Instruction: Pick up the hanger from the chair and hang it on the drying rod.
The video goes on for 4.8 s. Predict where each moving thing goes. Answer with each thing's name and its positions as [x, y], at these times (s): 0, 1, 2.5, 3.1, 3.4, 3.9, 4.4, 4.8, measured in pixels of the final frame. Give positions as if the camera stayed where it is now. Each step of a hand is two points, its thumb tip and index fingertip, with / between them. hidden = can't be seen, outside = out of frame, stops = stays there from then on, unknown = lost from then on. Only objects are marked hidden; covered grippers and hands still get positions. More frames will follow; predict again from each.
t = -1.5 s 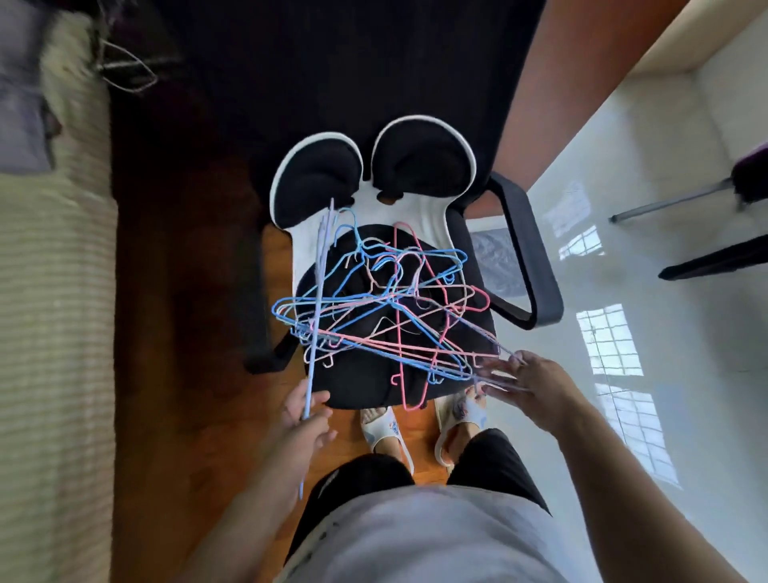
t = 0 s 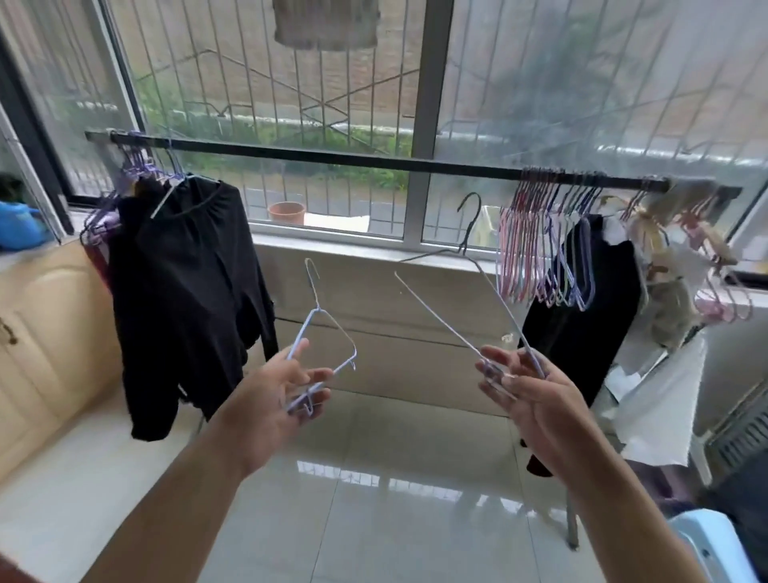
pale blue hanger: [317, 349] [392, 221] [501, 242] [502, 239] [502, 239] hidden hidden hidden
pale lilac hanger: [470, 307] [499, 232] hidden hidden hidden hidden hidden hidden
left hand: [303, 381]/[311, 345] [394, 257]/[396, 233] [431, 271]/[435, 259] [428, 277]/[432, 267] [384, 309]/[389, 301] [110, 537]/[127, 522] unknown
right hand: [496, 387]/[508, 373] [501, 238]/[488, 250] [509, 232]/[503, 240] [508, 233]/[509, 231] [429, 259]/[426, 255] [203, 425]/[202, 436] outside outside

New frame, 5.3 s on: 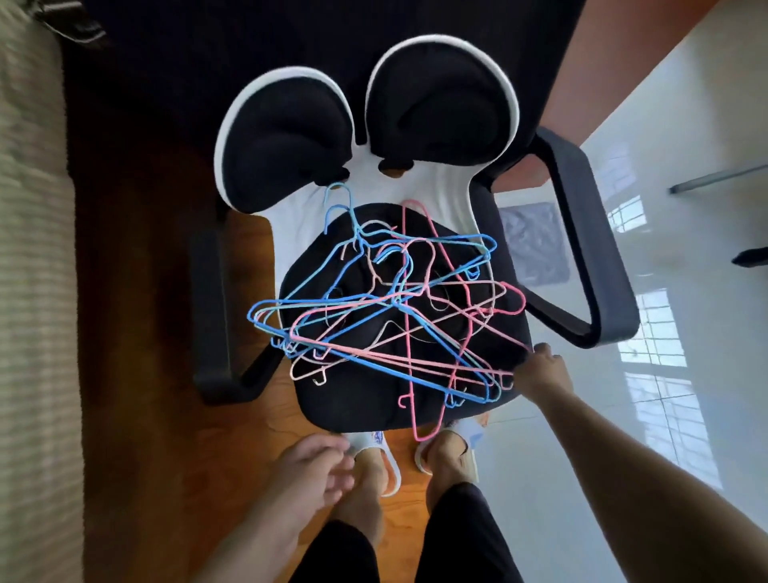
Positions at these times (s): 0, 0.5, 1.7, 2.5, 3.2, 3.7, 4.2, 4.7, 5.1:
light pink hanger: [418, 333] [399, 323] [278, 324] [227, 290] hidden hidden hidden hidden hidden
blue hanger: [386, 333] [386, 333] [376, 334] [409, 412] hidden hidden hidden hidden hidden
left hand: [336, 459]/[351, 454] [360, 450]/[373, 449] [277, 480]/[282, 438] [182, 578]/[198, 524] unknown
right hand: [527, 366]/[530, 359] [522, 440]/[526, 430] [487, 396]/[490, 386] [548, 507]/[512, 507] unknown

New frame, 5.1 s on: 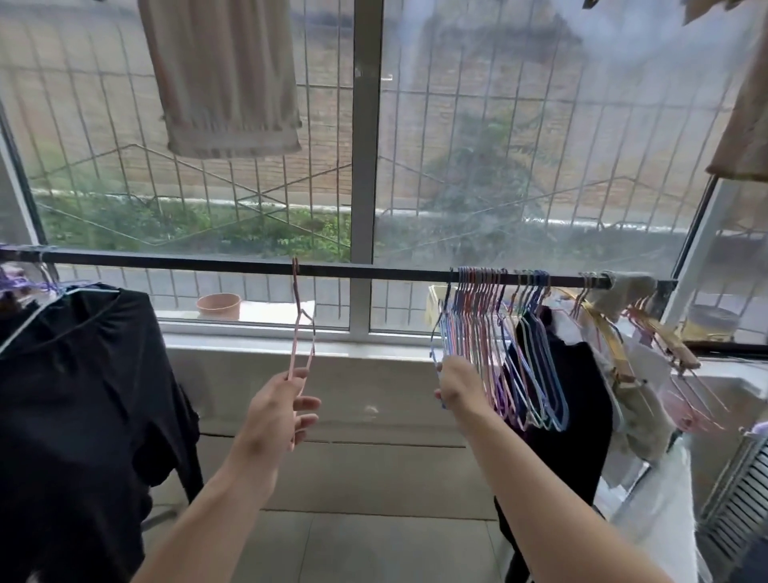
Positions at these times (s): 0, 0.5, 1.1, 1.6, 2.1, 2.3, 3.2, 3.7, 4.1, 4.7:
light pink hanger: [301, 349] [329, 358] [392, 356] [449, 337] [445, 349] [442, 349] hidden hidden hidden hidden
blue hanger: [440, 346] [441, 342] [455, 361] hidden hidden hidden hidden hidden hidden hidden
left hand: [296, 379]/[314, 372] [326, 380]/[342, 373] [406, 399]/[422, 405] [282, 406]/[298, 406] [265, 407]/[282, 406] [277, 418]/[293, 417] unknown
right hand: [451, 370]/[439, 380] [460, 383]/[473, 361] [394, 422]/[385, 406] [453, 333]/[440, 350] [454, 370]/[443, 381] [454, 368]/[458, 377] outside unknown

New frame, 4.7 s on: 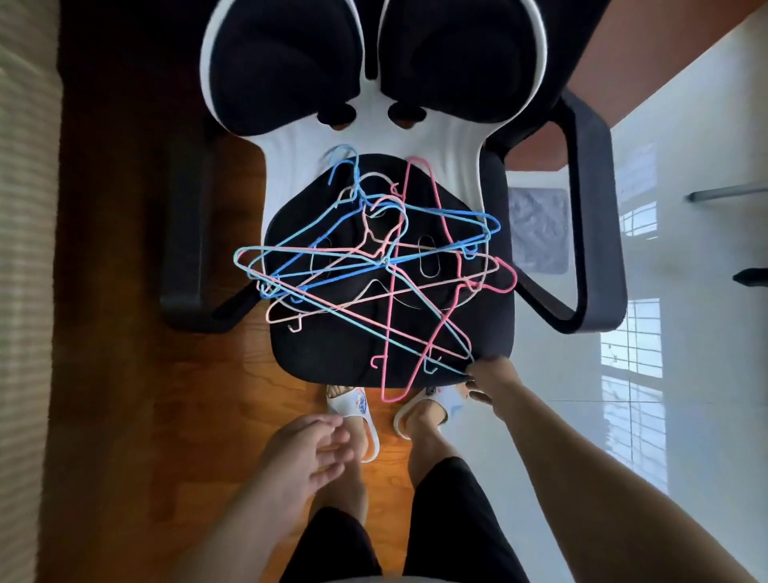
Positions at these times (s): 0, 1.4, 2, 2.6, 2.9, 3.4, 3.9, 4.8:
pale turquoise hanger: [366, 297] [362, 296] [365, 293] [355, 283] [335, 259] [15, 83] outside [3, 268]
left hand: [328, 430]/[341, 426] [304, 369]/[312, 359] [325, 255]/[336, 253] [294, 353]/[304, 347] [275, 381]/[289, 376] [190, 415]/[126, 292] [23, 428]/[11, 387] [98, 407]/[82, 385]
right hand: [472, 375]/[468, 373] [480, 360]/[485, 341] [462, 345]/[457, 331] [431, 306]/[421, 290] [435, 296]/[421, 283] [160, 252]/[152, 274] [189, 353]/[160, 360] [360, 260]/[379, 265]

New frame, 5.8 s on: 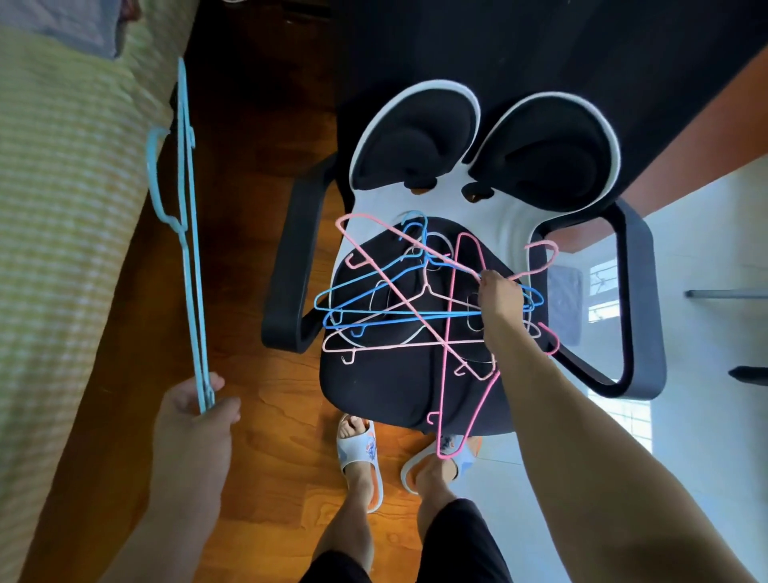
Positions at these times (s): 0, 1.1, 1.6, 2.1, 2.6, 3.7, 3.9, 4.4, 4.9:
left hand: [235, 396]/[225, 371] outside unknown

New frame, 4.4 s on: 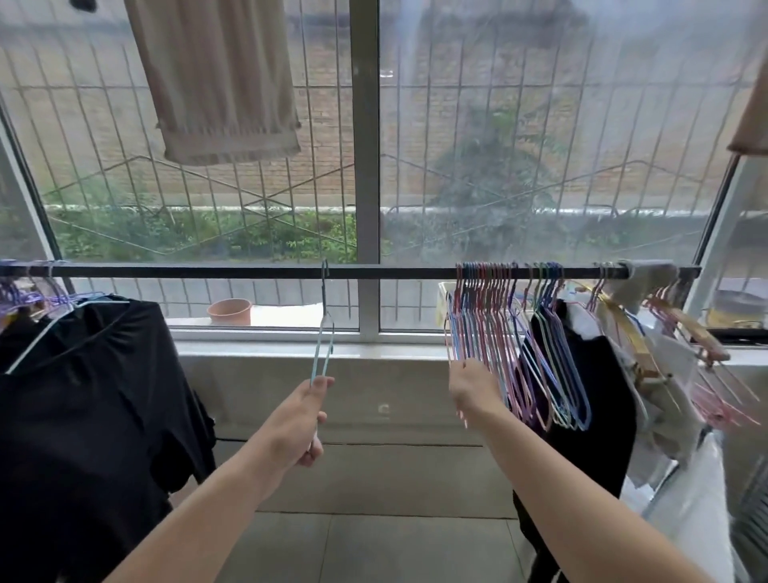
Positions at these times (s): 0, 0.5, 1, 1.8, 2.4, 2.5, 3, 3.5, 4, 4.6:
pale turquoise hanger: [323, 355] [379, 363] [428, 338] [451, 358] hidden hidden hidden hidden hidden hidden
left hand: [318, 370]/[336, 377] [425, 420]/[394, 416] [337, 409]/[329, 389] [274, 497]/[269, 474] unknown
right hand: [461, 366]/[454, 382] [383, 384]/[369, 376] [430, 354]/[419, 350] [433, 395]/[437, 368] outside outside unknown

